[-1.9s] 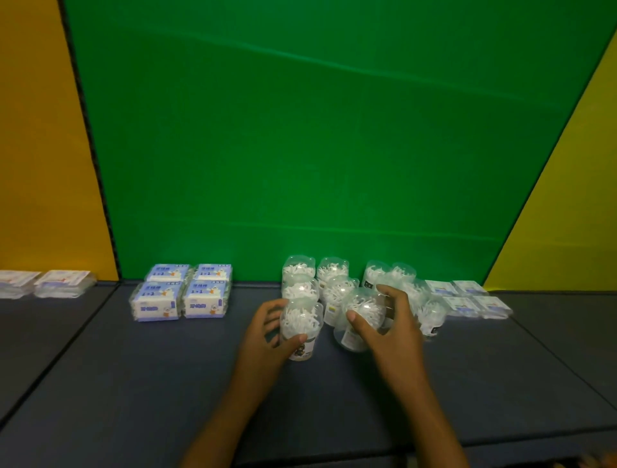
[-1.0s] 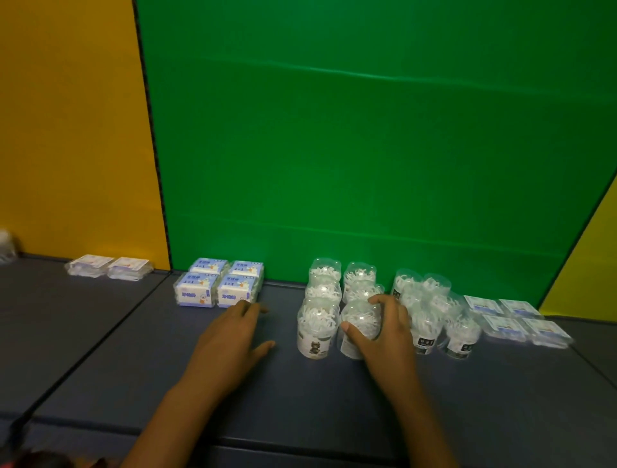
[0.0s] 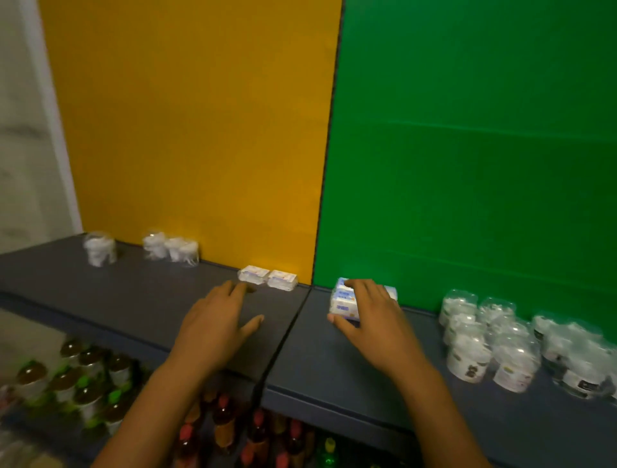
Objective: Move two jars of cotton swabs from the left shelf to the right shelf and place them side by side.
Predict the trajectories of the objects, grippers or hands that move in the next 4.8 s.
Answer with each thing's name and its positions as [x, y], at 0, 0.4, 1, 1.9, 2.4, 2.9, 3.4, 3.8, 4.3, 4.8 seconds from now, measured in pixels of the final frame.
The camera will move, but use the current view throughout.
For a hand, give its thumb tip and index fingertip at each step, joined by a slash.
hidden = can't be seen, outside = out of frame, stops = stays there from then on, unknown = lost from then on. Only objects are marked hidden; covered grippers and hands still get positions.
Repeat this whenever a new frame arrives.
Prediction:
white-label cotton swab jar: [100, 250] [100, 250] [100, 250] [100, 250] [105, 246] [117, 230] [135, 234] [136, 237] [145, 234] [185, 265]
black-label cotton swab jar: [190, 253] [190, 253] [190, 253] [190, 253] [190, 253] [186, 252] [189, 256] [194, 259] [215, 262] [288, 308]
left hand: [266, 311]/[256, 282] [119, 315]/[105, 288] [82, 265]/[66, 246] [80, 250]/[68, 233] [107, 249]/[93, 237] [115, 233]/[103, 223] [125, 233]/[131, 228] [128, 237]/[131, 230] [134, 235]/[141, 229] [177, 272]/[182, 258]
right hand: [329, 310]/[345, 281] [196, 302]/[216, 272] [151, 253]/[165, 233] [122, 249]/[138, 232] [135, 250]/[146, 232] [168, 241]/[176, 227] [169, 247]/[174, 234] [168, 250]/[178, 238] [185, 250]/[208, 236] [250, 298]/[277, 277]

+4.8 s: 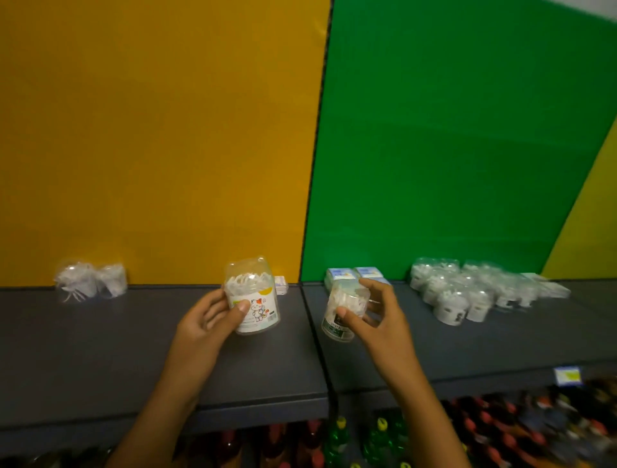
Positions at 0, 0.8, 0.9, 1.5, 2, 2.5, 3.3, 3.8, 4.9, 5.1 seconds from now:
white-label cotton swab jar: [252, 296] [464, 325] [467, 319] [463, 294] [482, 310] [486, 321] [501, 322] stops
black-label cotton swab jar: [345, 311] [558, 358] [555, 350] [523, 304] [524, 297] [517, 301] [544, 296] [542, 307] [561, 312] [561, 312]
left hand: [246, 308]/[244, 289] [460, 336]/[449, 311] [463, 332]/[450, 307] [462, 304]/[448, 281] [481, 321]/[464, 297] [481, 335]/[467, 311] [527, 297]/[510, 275] [535, 306]/[523, 286] [503, 343]/[472, 320] [480, 393]/[441, 368]
right hand: [340, 312]/[357, 283] [563, 357]/[583, 329] [560, 347]/[578, 321] [523, 300]/[538, 280] [527, 297]/[532, 276] [522, 300]/[523, 278] [545, 296]/[546, 276] [538, 312]/[542, 292] [523, 316]/[502, 292] [499, 338]/[472, 308]

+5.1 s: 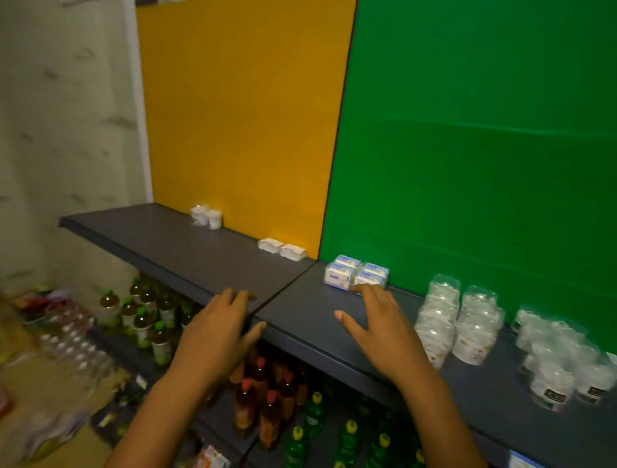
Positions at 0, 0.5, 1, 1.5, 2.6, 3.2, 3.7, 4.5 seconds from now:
white-label cotton swab jar: [200, 215] [200, 215] [200, 215] [200, 215] [196, 212] [194, 209] [189, 201] [191, 208]
black-label cotton swab jar: [215, 219] [215, 219] [215, 219] [215, 219] [215, 219] [213, 219] [215, 223] [232, 220]
left hand: [269, 319]/[258, 291] [146, 300]/[135, 279] [142, 228]/[131, 210] [149, 216]/[143, 203] [194, 214]/[187, 201] [192, 207]/[184, 199] [183, 196]/[186, 194] [183, 203]/[185, 203]
right hand: [337, 308]/[350, 286] [222, 278]/[236, 258] [203, 224]/[213, 211] [196, 214]/[206, 203] [199, 210]/[208, 199] [204, 213]/[211, 199] [200, 214]/[208, 205] [214, 209]/[228, 199]

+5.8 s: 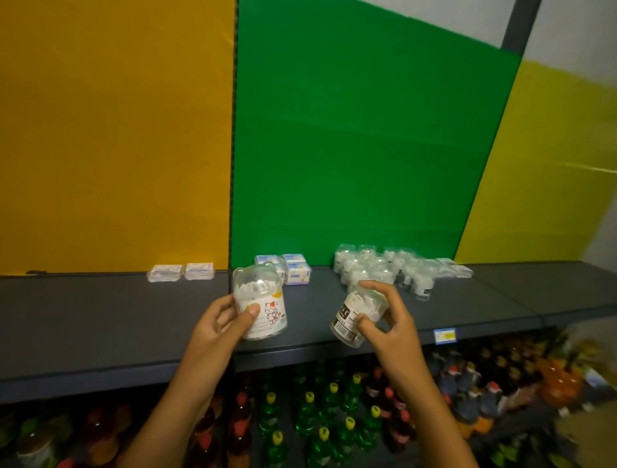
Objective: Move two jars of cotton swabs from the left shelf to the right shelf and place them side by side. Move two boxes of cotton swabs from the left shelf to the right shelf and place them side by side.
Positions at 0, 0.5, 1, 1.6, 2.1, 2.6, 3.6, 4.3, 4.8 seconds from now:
white-label cotton swab jar: [259, 302] [321, 274] [351, 241] [398, 237] [426, 271] [420, 286] [425, 292] [425, 292] hidden
black-label cotton swab jar: [358, 315] [402, 295] [410, 261] [435, 248] [453, 257] [459, 255] [462, 274] [470, 276] [478, 277]
left hand: [255, 309]/[252, 293] [317, 281]/[305, 258] [349, 250]/[337, 230] [394, 249]/[384, 220] [420, 284]/[412, 256] [406, 294]/[406, 269] [432, 266]/[424, 253] [426, 265]/[417, 254] [355, 292]/[340, 278]
right hand: [358, 316]/[359, 289] [398, 292]/[399, 276] [406, 258]/[411, 248] [430, 245]/[430, 238] [443, 256]/[441, 247] [448, 255]/[448, 242] [448, 280]/[445, 267] [443, 264]/[440, 251] [391, 282]/[384, 265]

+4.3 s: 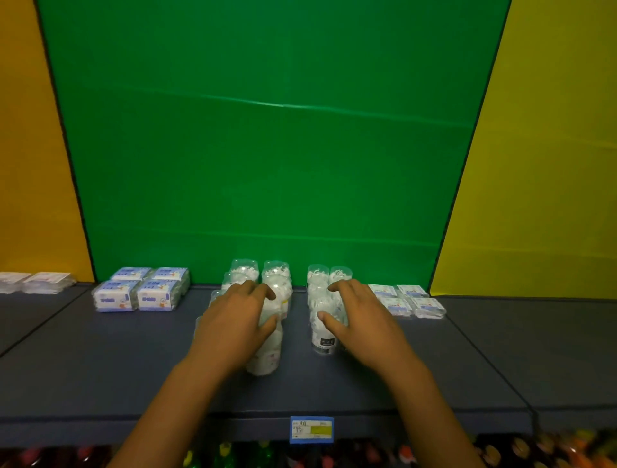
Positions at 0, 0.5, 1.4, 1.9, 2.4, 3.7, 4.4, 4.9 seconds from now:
flat clear cotton swab box: [10, 282] [10, 282] [10, 282] [10, 282] [10, 282] outside outside outside
flat clear cotton swab box: [48, 283] [48, 283] [48, 283] [48, 283] [48, 283] [51, 285] [49, 285] [55, 271]
left hand: [280, 309]/[277, 287] [54, 358]/[49, 328] outside outside outside outside outside outside
right hand: [320, 308]/[329, 284] [139, 343]/[170, 307] outside outside outside/[22, 252] [26, 272]/[45, 261] [9, 292]/[29, 271] [11, 282]/[32, 251]

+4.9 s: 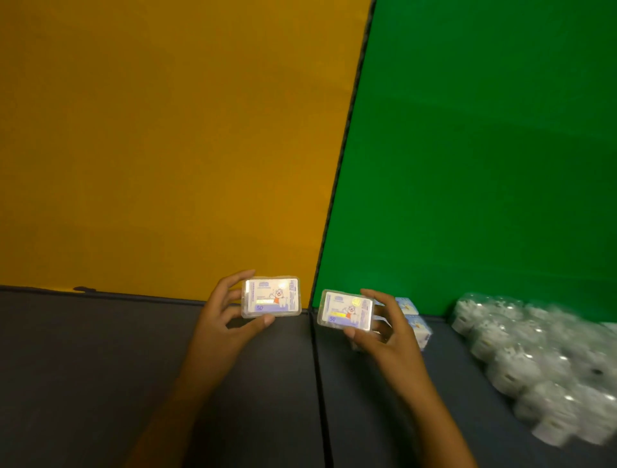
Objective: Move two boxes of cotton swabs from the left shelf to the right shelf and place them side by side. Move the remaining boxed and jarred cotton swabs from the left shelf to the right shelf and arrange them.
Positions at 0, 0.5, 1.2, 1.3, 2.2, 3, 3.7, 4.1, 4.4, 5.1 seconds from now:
flat clear cotton swab box: [271, 296] [465, 394] outside outside outside outside outside outside outside hidden
flat clear cotton swab box: [346, 311] [593, 408] outside outside outside outside outside outside stops
left hand: [272, 321]/[255, 273] [463, 433]/[433, 348] outside outside outside outside outside outside outside outside
right hand: [347, 332]/[360, 295] [605, 449]/outside outside outside outside outside outside outside outside outside

